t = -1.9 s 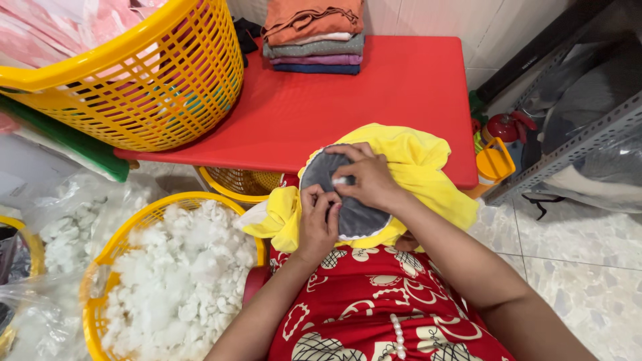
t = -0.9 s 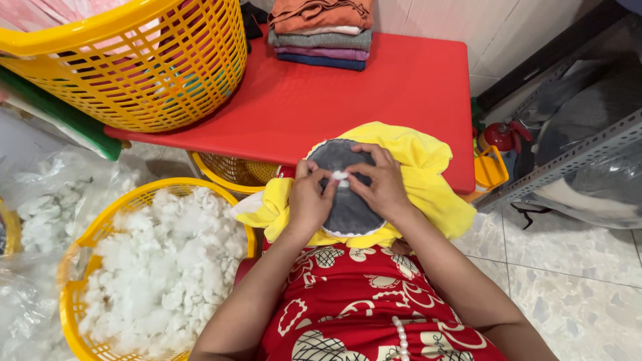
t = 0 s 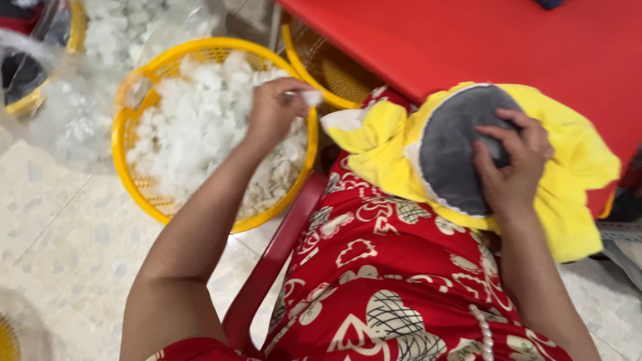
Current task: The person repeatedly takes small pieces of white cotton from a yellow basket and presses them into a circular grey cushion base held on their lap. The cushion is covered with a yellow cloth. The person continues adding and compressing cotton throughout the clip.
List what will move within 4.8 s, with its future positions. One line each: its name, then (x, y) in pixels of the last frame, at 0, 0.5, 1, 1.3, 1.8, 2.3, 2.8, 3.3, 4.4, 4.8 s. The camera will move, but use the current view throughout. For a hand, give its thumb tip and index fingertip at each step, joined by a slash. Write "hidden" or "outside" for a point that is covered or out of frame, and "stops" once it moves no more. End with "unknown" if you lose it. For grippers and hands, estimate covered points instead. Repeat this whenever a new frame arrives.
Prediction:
yellow plush cover with round grey cushion base: (471, 152) (481, 152) (478, 151) (482, 152) (478, 146) (475, 144) (495, 135) (478, 145) (500, 145) (493, 140)
left hand: (301, 103)/(310, 92) (281, 137)/(266, 108) (300, 110)/(293, 93) (299, 128)/(294, 117) (304, 120)/(299, 101) (260, 132)/(234, 117) (278, 155)/(267, 146) (255, 151)/(243, 139) (293, 154)/(285, 136) (294, 144)/(286, 127)
right hand: (476, 147)/(480, 137) (489, 147)/(492, 139) (485, 153)/(490, 137) (491, 156)/(496, 141) (485, 149)/(490, 138) (482, 143)/(486, 139) (505, 127)/(510, 128) (484, 144)/(488, 141) (508, 145)/(513, 148) (501, 139)/(506, 141)

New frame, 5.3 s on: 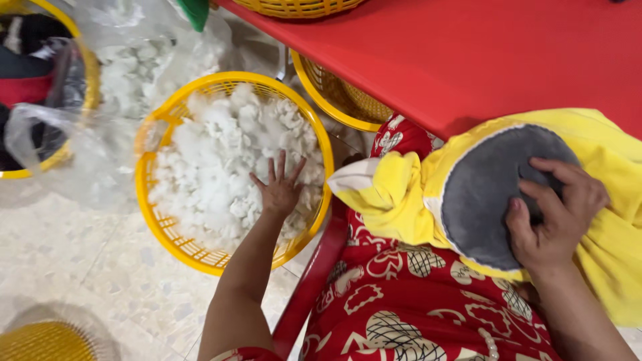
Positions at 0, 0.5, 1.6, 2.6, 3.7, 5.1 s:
yellow plush cover with round grey cushion base: (507, 196) (511, 210) (494, 214) (503, 218) (499, 211) (483, 195)
small white cotton tuft: hidden hidden (497, 190) (505, 203) (484, 169) (449, 156)
left hand: (301, 188)/(300, 162) (336, 171)/(318, 128) (452, 185)/(460, 146) (501, 197)/(501, 189) (472, 169)/(481, 151) (443, 150)/(444, 136)
right hand: (511, 199)/(519, 193) (504, 213)/(515, 194) (497, 202)/(507, 192) (520, 209)/(530, 179) (497, 186)/(501, 177) (486, 174)/(489, 164)

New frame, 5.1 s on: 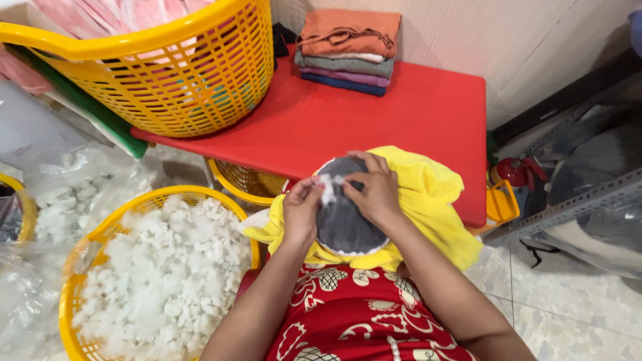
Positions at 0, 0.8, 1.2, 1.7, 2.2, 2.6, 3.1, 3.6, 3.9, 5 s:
yellow plush cover with round grey cushion base: (354, 207) (356, 209) (358, 205) (356, 202) (361, 202) (366, 200) (359, 205) (363, 210) (361, 209) (367, 206)
small white cotton tuft: (327, 189) (307, 186) hidden hidden hidden hidden hidden hidden hidden hidden
left hand: (321, 186)/(319, 177) (309, 188)/(309, 177) (212, 250)/(213, 246) (244, 286)/(236, 268) (257, 266)/(248, 243) (260, 271)/(252, 252) (286, 206)/(279, 189) (335, 195)/(338, 187) (333, 191)/(324, 174) (354, 203)/(349, 194)
right hand: (345, 190)/(344, 183) (351, 202)/(340, 189) (348, 201)/(340, 189) (353, 198)/(345, 189) (353, 199)/(345, 188) (361, 198)/(352, 186) (365, 192)/(359, 182) (353, 197)/(354, 183) (357, 204)/(362, 200) (368, 203)/(371, 175)

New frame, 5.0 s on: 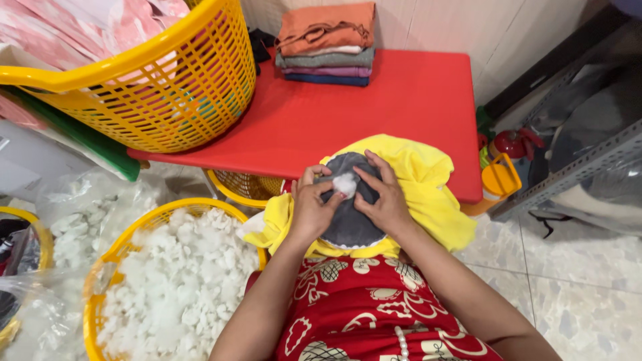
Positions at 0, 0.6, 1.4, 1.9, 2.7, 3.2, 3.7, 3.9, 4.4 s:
yellow plush cover with round grey cushion base: (355, 201) (347, 202) (348, 206) (349, 202) (348, 204) (346, 204) (339, 206) (345, 202) (343, 196)
small white cotton tuft: (344, 183) (336, 181) (345, 179) (357, 164) (343, 177) (345, 175) (257, 190) (196, 231) hidden
left hand: (342, 199)/(337, 191) (332, 196)/(323, 178) (337, 193)/(333, 186) (325, 183)/(322, 178) (316, 187)/(324, 173) (327, 184)/(326, 170) (262, 194)/(255, 175) (205, 234)/(197, 220) (234, 297)/(222, 274)
right hand: (356, 197)/(354, 169) (346, 193)/(344, 174) (353, 185)/(351, 174) (368, 175)/(369, 165) (354, 181)/(347, 170) (349, 180)/(349, 173) (346, 192)/(340, 169) (352, 190)/(346, 168) (356, 186)/(350, 166)

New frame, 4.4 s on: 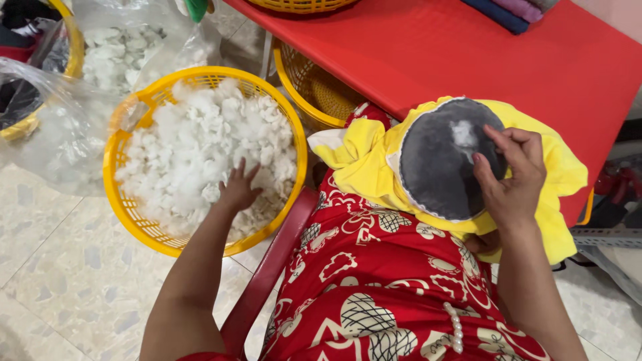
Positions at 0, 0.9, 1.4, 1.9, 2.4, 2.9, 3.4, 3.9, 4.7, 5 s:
yellow plush cover with round grey cushion base: (453, 160) (456, 162) (450, 165) (462, 173) (464, 171) (462, 170) (455, 170) (458, 166) stops
small white cotton tuft: (462, 133) (462, 133) (462, 133) (476, 151) (494, 157) (433, 135) (412, 130) (414, 126) (454, 131) (425, 118)
left hand: (261, 195)/(257, 167) (282, 183)/(277, 159) (342, 137)/(345, 110) (437, 176)/(444, 131) (448, 168)/(460, 126) (423, 138)/(439, 126) (408, 135)/(418, 132) (410, 130)/(423, 117) (449, 137)/(449, 133) (422, 123)/(430, 112)
right hand: (475, 156)/(487, 132) (456, 146)/(456, 122) (445, 147)/(451, 130) (480, 159)/(475, 155) (493, 157)/(490, 151) (472, 158)/(468, 141) (446, 154)/(450, 145) (484, 154)/(485, 152) (471, 158)/(501, 122) (492, 138)/(491, 131)

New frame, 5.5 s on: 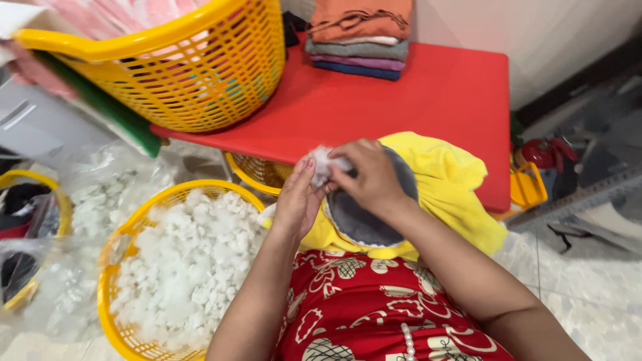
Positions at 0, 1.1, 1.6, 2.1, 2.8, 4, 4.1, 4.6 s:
yellow plush cover with round grey cushion base: (373, 198) (373, 198) (378, 194) (379, 198) (381, 185) (380, 190) (377, 190) (373, 187)
small white cotton tuft: hidden hidden hidden hidden hidden (365, 178) (362, 175) (384, 161)
left hand: (314, 165)/(320, 155) (241, 257)/(236, 246) (346, 172)/(341, 167) (350, 177)/(340, 162) (348, 171)/(353, 157) (344, 182)/(338, 158) (343, 182)/(336, 156) (337, 179)/(330, 155)
right hand: (333, 170)/(334, 155) (397, 157)/(390, 141) (364, 194)/(358, 167) (365, 200)/(363, 182) (381, 177)/(384, 168) (361, 188)/(363, 179) (363, 183)/(365, 179) (394, 167)/(388, 162)

